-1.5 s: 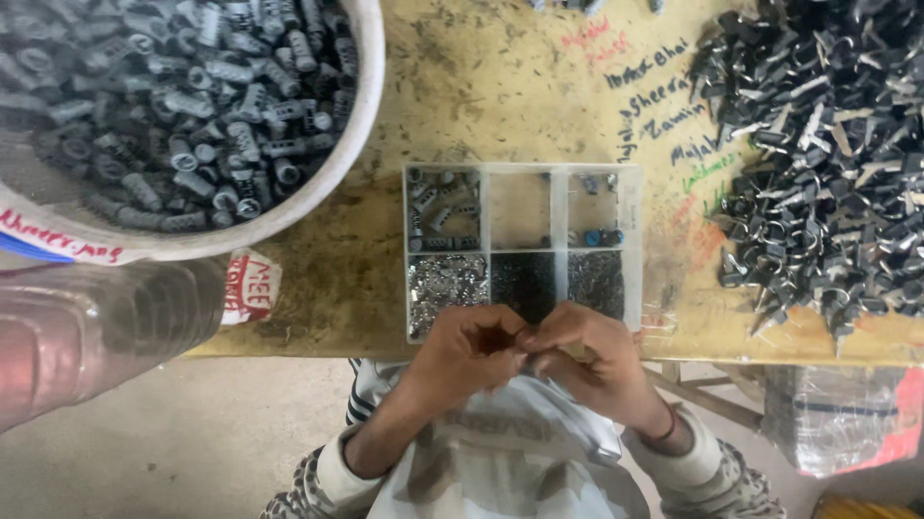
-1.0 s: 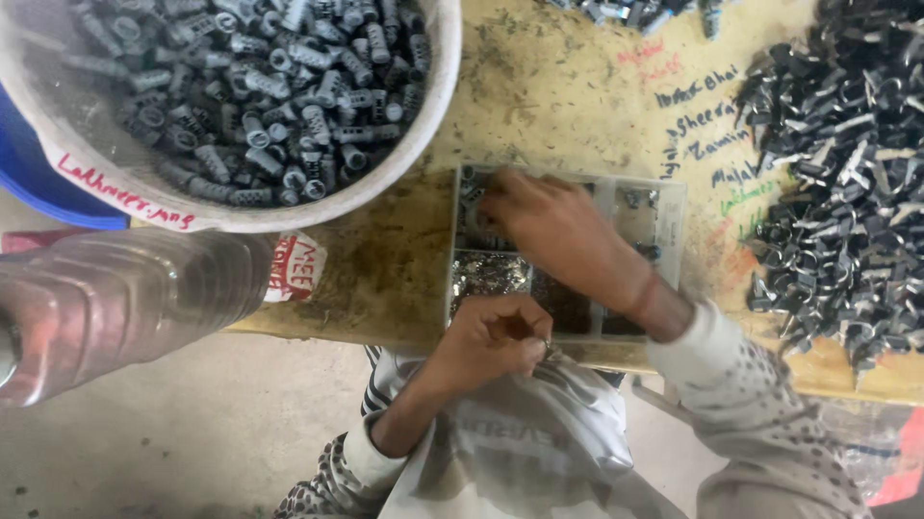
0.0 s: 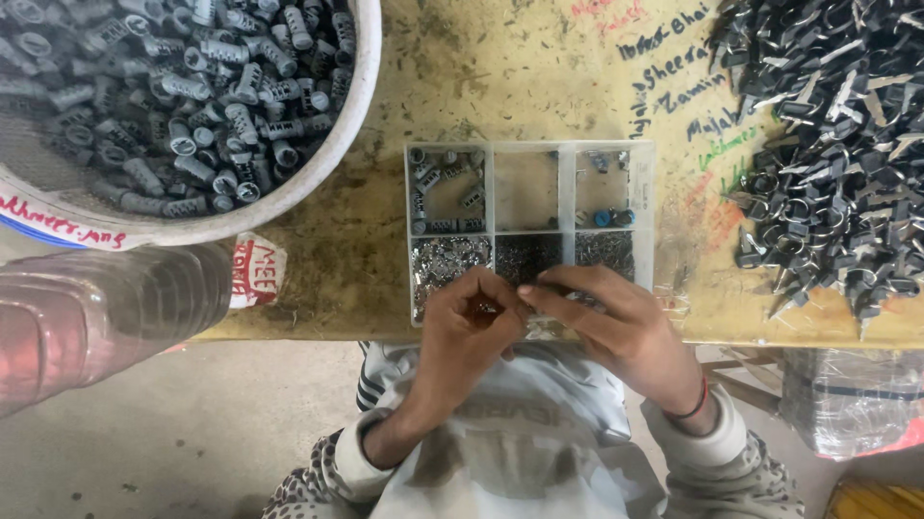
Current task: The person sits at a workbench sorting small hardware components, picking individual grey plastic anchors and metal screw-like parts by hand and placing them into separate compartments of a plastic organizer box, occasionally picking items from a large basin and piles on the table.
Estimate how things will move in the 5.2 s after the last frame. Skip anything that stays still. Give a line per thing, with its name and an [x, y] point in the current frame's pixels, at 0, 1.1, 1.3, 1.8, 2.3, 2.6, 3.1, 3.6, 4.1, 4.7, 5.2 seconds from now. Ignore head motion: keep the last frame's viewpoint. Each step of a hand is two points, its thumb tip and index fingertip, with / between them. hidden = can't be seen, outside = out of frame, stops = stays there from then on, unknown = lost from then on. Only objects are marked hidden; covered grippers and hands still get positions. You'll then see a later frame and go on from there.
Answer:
grey slotted lock cylinder: [530, 310] [531, 307] [536, 315] [535, 316] [547, 316] [544, 319] [515, 332] [510, 306] [532, 315] [601, 261] [664, 212]
blue lock cap: [602, 219] [602, 219] [597, 208] [584, 183] [570, 308] [556, 314] [545, 323] [537, 304] hidden hidden [668, 224]
black-headed keys: hidden hidden hidden hidden hidden hidden hidden [821, 245] [552, 298] [737, 206] [678, 232]
left hand: [520, 310]/[517, 307] [534, 307]/[538, 300] [535, 314]/[544, 305] [529, 315]/[539, 309] [537, 333]/[545, 319] [531, 337]/[538, 319] [524, 325]/[533, 307] [526, 312]/[529, 289] [533, 323]/[537, 296] [475, 300]/[468, 281] [461, 310]/[455, 300]
right hand: [574, 319]/[536, 292] [600, 210]/[596, 200] [597, 214]/[589, 196] [594, 197]/[594, 188] [584, 324]/[563, 298] [565, 319]/[557, 298] [679, 253]/[678, 233] [790, 244]/[779, 256] [573, 315]/[563, 272] [689, 250]/[708, 206] [536, 297]/[528, 275]

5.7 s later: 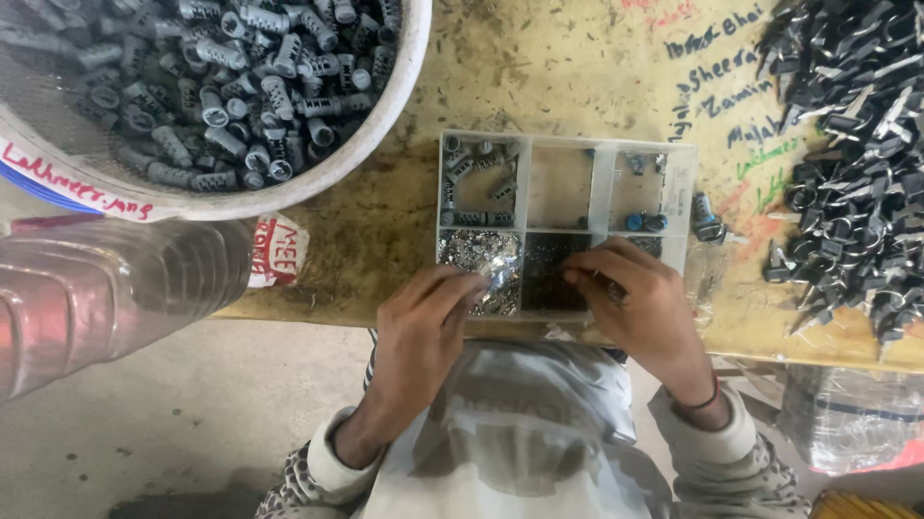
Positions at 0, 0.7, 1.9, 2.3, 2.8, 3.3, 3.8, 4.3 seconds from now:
left hand: [473, 297]/[477, 281] [545, 327]/[549, 307] [533, 317]/[541, 312] [527, 320]/[532, 317] [535, 318]/[542, 313] [536, 323]/[539, 313] [540, 333]/[543, 326] [554, 336]/[552, 333]
right hand: [577, 280]/[575, 265] [570, 324]/[570, 310] [642, 289]/[644, 273] [652, 289]/[651, 274] [554, 330]/[567, 323] [557, 331]/[570, 322] [554, 338]/[568, 321] [568, 345]/[569, 320]

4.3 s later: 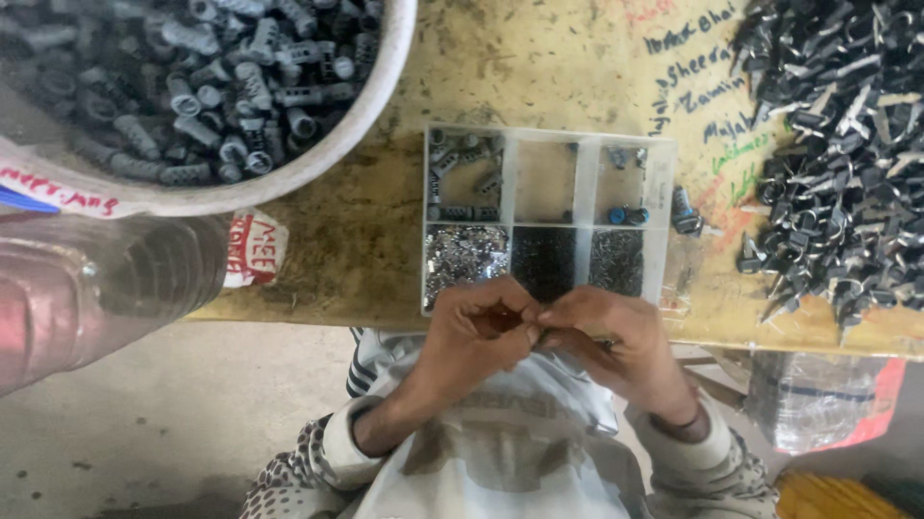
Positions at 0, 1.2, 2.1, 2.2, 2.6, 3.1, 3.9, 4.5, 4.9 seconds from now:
grey slotted lock cylinder: [683, 205] [683, 205] [683, 205] [683, 205] [683, 205] [683, 205] [683, 205] [675, 201] [600, 287]
black-headed keys: [694, 226] [694, 226] [694, 226] [694, 226] [694, 226] [694, 226] [694, 226] [695, 225] [582, 263]
grey slotted lock cylinder: hidden [536, 294] [526, 300] [530, 298] [534, 295] [531, 298] [534, 318] [518, 296] [524, 296]
blue lock cap: hidden hidden hidden hidden hidden [606, 238] [540, 320] [540, 298] [539, 298]
left hand: [534, 328]/[533, 325] [518, 303]/[514, 304] [514, 306]/[524, 291] [518, 296]/[529, 283] [522, 299]/[531, 289] [519, 304]/[529, 301] [529, 328]/[549, 291] [534, 307]/[534, 284] [531, 306]/[532, 282]
right hand: [548, 337]/[550, 312] [549, 302]/[543, 273] [610, 217]/[601, 203] [602, 205]/[592, 180] [614, 194]/[602, 184] [616, 259]/[599, 224] [545, 319]/[544, 285] [684, 241]/[691, 216] [553, 298]/[593, 277]

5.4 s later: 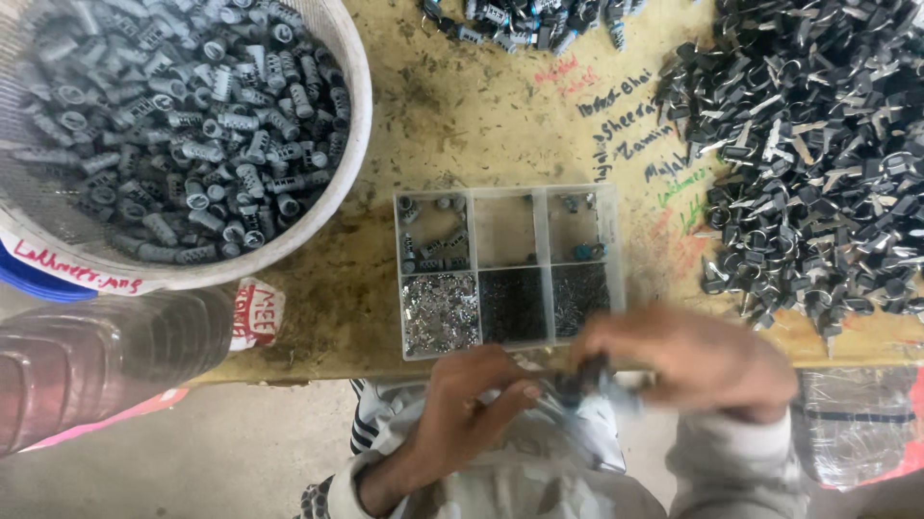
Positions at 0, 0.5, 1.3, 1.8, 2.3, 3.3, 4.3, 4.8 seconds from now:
left hand: [528, 383]/[529, 381] [459, 337]/[453, 327] [440, 338]/[437, 332] [441, 333]/[437, 321] [402, 347]/[405, 339] [439, 389]/[449, 370] [433, 344]/[431, 327] [452, 378]/[458, 354]
right hand: [591, 381]/[568, 355] [543, 313]/[534, 295] [539, 331]/[528, 308] [534, 384]/[529, 370] [509, 380]/[503, 364] [444, 343]/[425, 345] [501, 359]/[495, 341] [506, 376]/[504, 372]

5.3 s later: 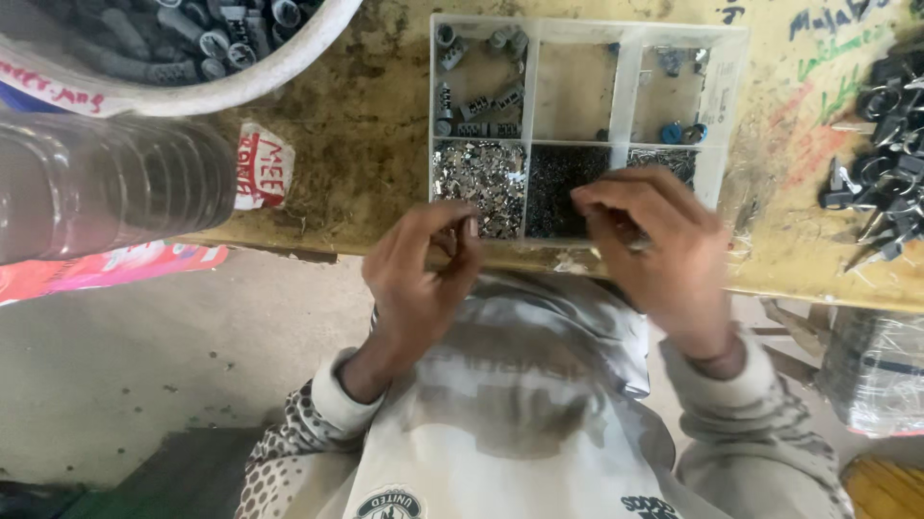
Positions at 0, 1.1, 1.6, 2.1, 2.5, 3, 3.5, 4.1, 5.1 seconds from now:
left hand: [477, 229]/[470, 210] [563, 247]/[572, 227] [566, 258]/[585, 222] [563, 281]/[571, 273] [556, 245]/[562, 239] [556, 254]/[561, 247] [568, 241]/[569, 235] [566, 254]/[566, 246] [560, 275]/[566, 272]
right hand: [573, 201]/[562, 183] [609, 236]/[602, 230] [600, 237]/[603, 229] [588, 285]/[582, 255] [674, 220]/[672, 203] [688, 214]/[695, 201] [585, 263]/[603, 255] [587, 267]/[588, 258] [583, 281]/[581, 263]

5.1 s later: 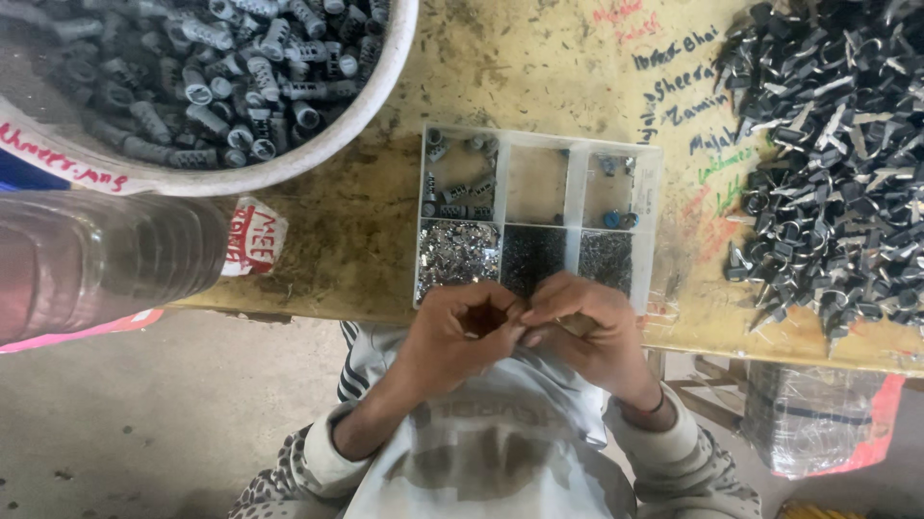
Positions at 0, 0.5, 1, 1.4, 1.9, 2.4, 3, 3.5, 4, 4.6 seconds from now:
grey slotted lock cylinder: [455, 193] [494, 241] [534, 289] [520, 288] [549, 325] [550, 325] [550, 301] [536, 306] [526, 329] [530, 319]
blue lock cap: [612, 219] [612, 219] [612, 219] [612, 219] hidden hidden [574, 295] [546, 305] [554, 323] [557, 319]
left hand: [513, 332]/[518, 329] [501, 314]/[501, 314] [519, 301]/[514, 302] [518, 301]/[514, 286] [531, 331]/[540, 319] [531, 333]/[542, 318] [524, 316]/[540, 308] [509, 334]/[526, 314] [517, 324]/[526, 304] [522, 328]/[536, 303]
right hand: [534, 337]/[531, 321] [486, 189]/[466, 180] [547, 298]/[534, 272] [537, 301]/[531, 275] [616, 208]/[597, 180] [607, 220]/[596, 194] [587, 308]/[569, 282] [545, 313]/[540, 295] [644, 272]/[642, 248] [703, 311]/[705, 301]

